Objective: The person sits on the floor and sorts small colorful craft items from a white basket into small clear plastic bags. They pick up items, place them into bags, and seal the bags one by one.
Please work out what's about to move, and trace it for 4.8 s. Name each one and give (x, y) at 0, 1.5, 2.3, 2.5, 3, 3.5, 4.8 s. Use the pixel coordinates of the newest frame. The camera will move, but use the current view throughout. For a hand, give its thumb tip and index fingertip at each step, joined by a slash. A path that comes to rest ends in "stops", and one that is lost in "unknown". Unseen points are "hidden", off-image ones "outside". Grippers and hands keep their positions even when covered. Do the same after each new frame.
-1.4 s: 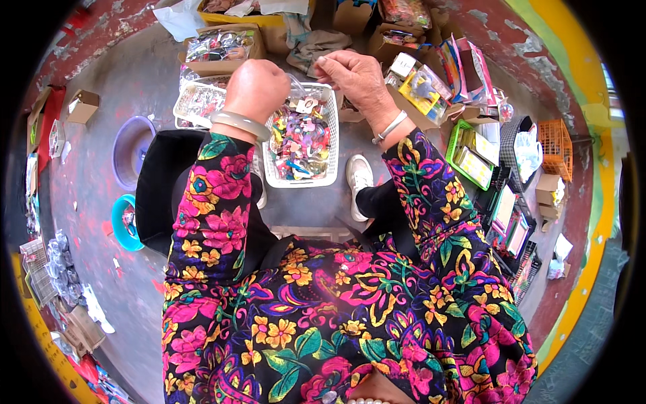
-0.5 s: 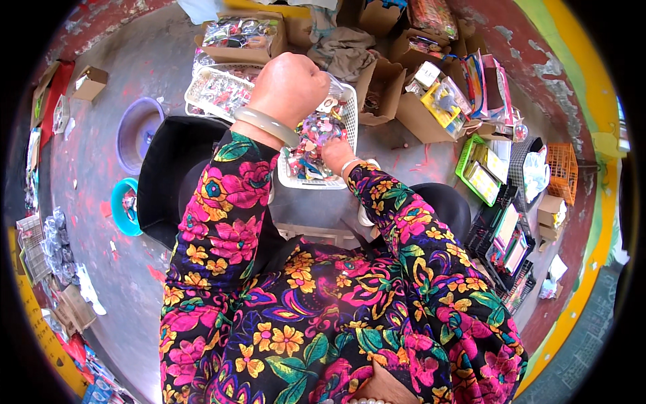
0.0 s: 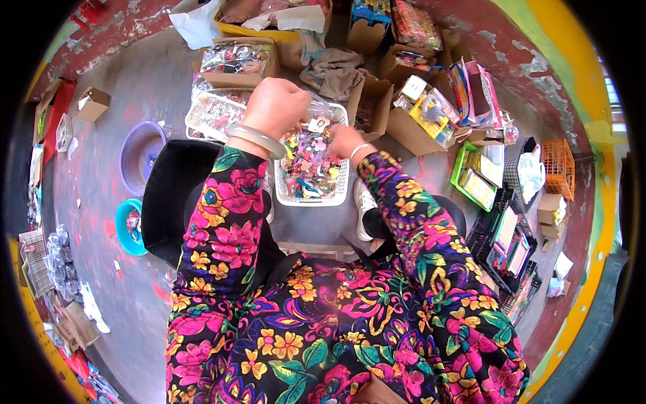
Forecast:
small clear plastic bag: (319, 104) (323, 109) (323, 111) (325, 113) (330, 100) (323, 87) (329, 107)
left hand: (302, 96)/(303, 106) (313, 109)/(317, 121) (321, 101)/(323, 115) (323, 101)/(327, 118) (334, 94)/(333, 99) (327, 92)/(332, 88) (327, 94)/(328, 89)
right hand: (330, 145)/(332, 139) (345, 104)/(334, 101) (338, 106)/(331, 98) (339, 113)/(331, 103) (348, 101)/(344, 96) (347, 86)/(343, 86) (341, 94)/(342, 95)

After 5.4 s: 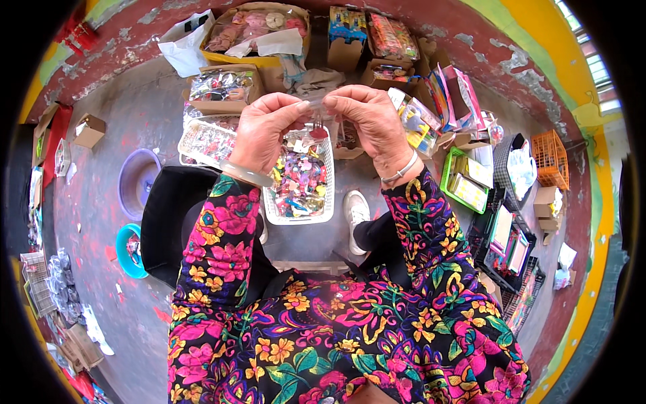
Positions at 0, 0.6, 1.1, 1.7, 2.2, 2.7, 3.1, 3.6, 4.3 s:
small clear plastic bag: (317, 116) (314, 122) (311, 110) (162, 175) (184, 214) hidden hidden hidden hidden
dark red round hair clip: (318, 129) (314, 134) (310, 127) (168, 180) (187, 214) hidden hidden hidden hidden
left hand: (299, 104)/(303, 103) (308, 103)/(314, 103) (294, 92)/(299, 95) (141, 177)/(145, 177) (160, 239)/(166, 238) (134, 168)/(150, 178) (295, 156)/(292, 165) (287, 159)/(283, 171) (294, 170)/(284, 180)
right hand: (333, 100)/(328, 99) (323, 104)/(320, 106) (325, 92)/(318, 95) (324, 95)/(314, 98) (335, 119)/(327, 120) (469, 201)/(463, 198) (439, 248)/(436, 245) (379, 252)/(378, 252) (369, 240)/(368, 236)

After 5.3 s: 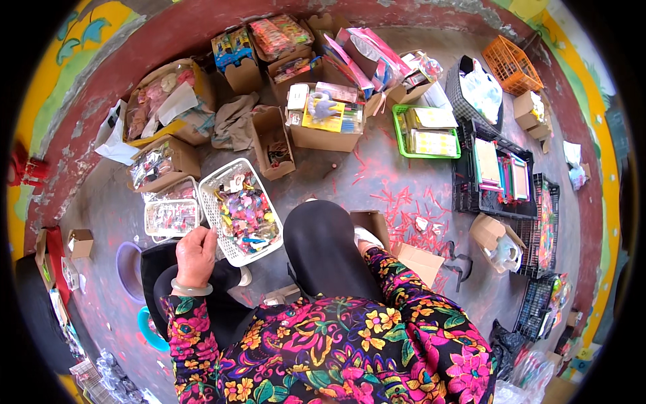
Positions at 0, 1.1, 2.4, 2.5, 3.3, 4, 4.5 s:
small clear plastic bag: hidden hidden hidden hidden hidden (240, 175) (202, 193)
left hand: (213, 231)/(208, 243) (220, 232)/(213, 245) (222, 236)/(216, 246) (222, 235)/(216, 245) (225, 236)/(218, 246) (205, 206)/(212, 191) (193, 187)/(195, 186)
right hand: (348, 236)/(347, 231) (351, 235)/(353, 234) (349, 239)/(352, 234) (350, 240)/(352, 235) (370, 249)/(371, 248) (269, 181)/(261, 180) (197, 177)/(199, 173)

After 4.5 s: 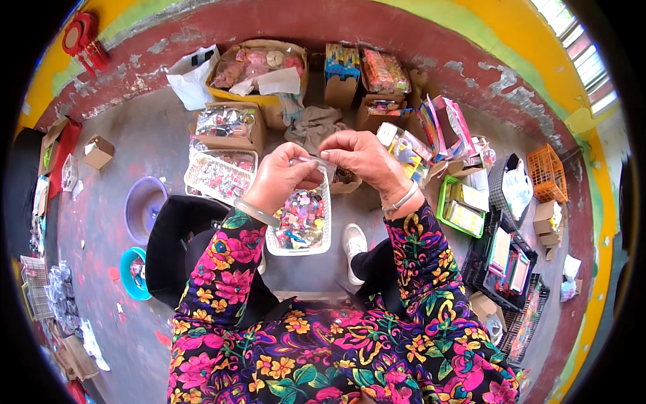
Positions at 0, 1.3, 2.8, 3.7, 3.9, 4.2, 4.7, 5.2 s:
small clear plastic bag: (317, 170) (315, 202) (318, 166) (316, 164) (317, 162) (318, 165) (315, 170) (313, 167)
left hand: (311, 160)/(311, 160) (308, 193)/(312, 188) (318, 178)/(325, 179) (312, 173)/(321, 176) (312, 171)/(321, 176) (314, 172)/(323, 179) (313, 180)/(318, 185) (312, 171)/(316, 178)
right hand: (326, 155)/(323, 153) (328, 199)/(323, 201) (329, 179)/(327, 178) (326, 177)/(324, 177) (326, 178)/(325, 178) (330, 177)/(327, 177) (324, 188)/(327, 186) (322, 176)/(329, 176)

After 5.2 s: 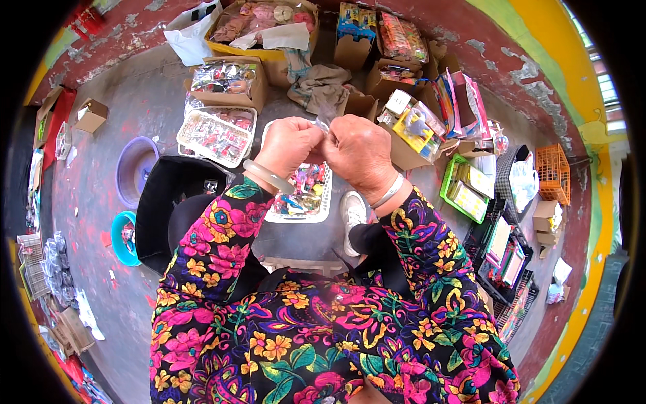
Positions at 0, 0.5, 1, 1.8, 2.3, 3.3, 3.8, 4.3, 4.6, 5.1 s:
small clear plastic bag: (322, 125) (321, 127) (303, 130) (277, 87) (291, 88) (282, 96) (294, 113) (306, 121) (299, 132) (303, 127)
long pink hair clip: hidden hidden hidden hidden (307, 174) (301, 141) (307, 105) (306, 118) (295, 126) (301, 127)
left hand: (320, 130)/(324, 138) (316, 131)/(321, 118) (302, 133)/(295, 132) (269, 87)/(265, 87) (277, 89)/(272, 88) (267, 94)/(266, 96) (283, 112)/(281, 112) (294, 119)/(292, 119) (292, 121)/(292, 121) (293, 118)/(291, 124)
right hand: (332, 135)/(338, 136) (332, 136)/(338, 134) (314, 134)/(315, 135) (307, 181)/(305, 174) (308, 175)/(308, 173) (313, 127)/(307, 119) (332, 95)/(328, 88) (318, 118)/(314, 110) (311, 130)/(303, 122) (313, 131)/(307, 115)

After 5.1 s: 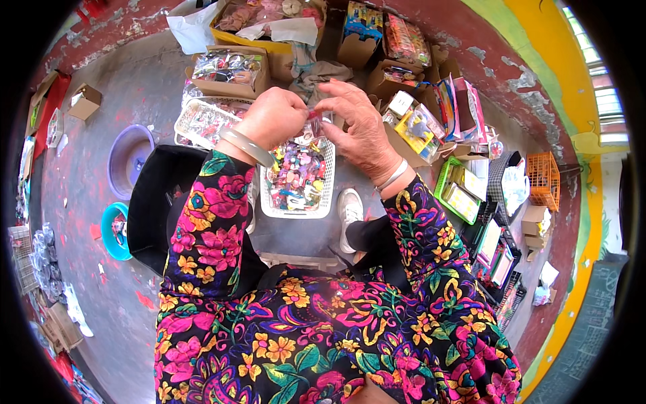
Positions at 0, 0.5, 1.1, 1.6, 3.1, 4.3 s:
small clear plastic bag: (315, 121) (317, 130) (323, 131) (326, 127) (332, 125) (337, 135)
long pink hair clip: (313, 121) (319, 136) (324, 135) (325, 131) (331, 129) (335, 139)
left hand: (304, 111)/(300, 117) (317, 114)/(316, 122) (324, 109)/(324, 117) (325, 106)/(328, 109) (330, 106)/(330, 105) (334, 109)/(335, 108)
right hand: (326, 125)/(322, 109) (330, 126)/(325, 117) (336, 119)/(332, 114) (339, 111)/(337, 100) (345, 108)/(342, 107) (344, 110)/(342, 114)

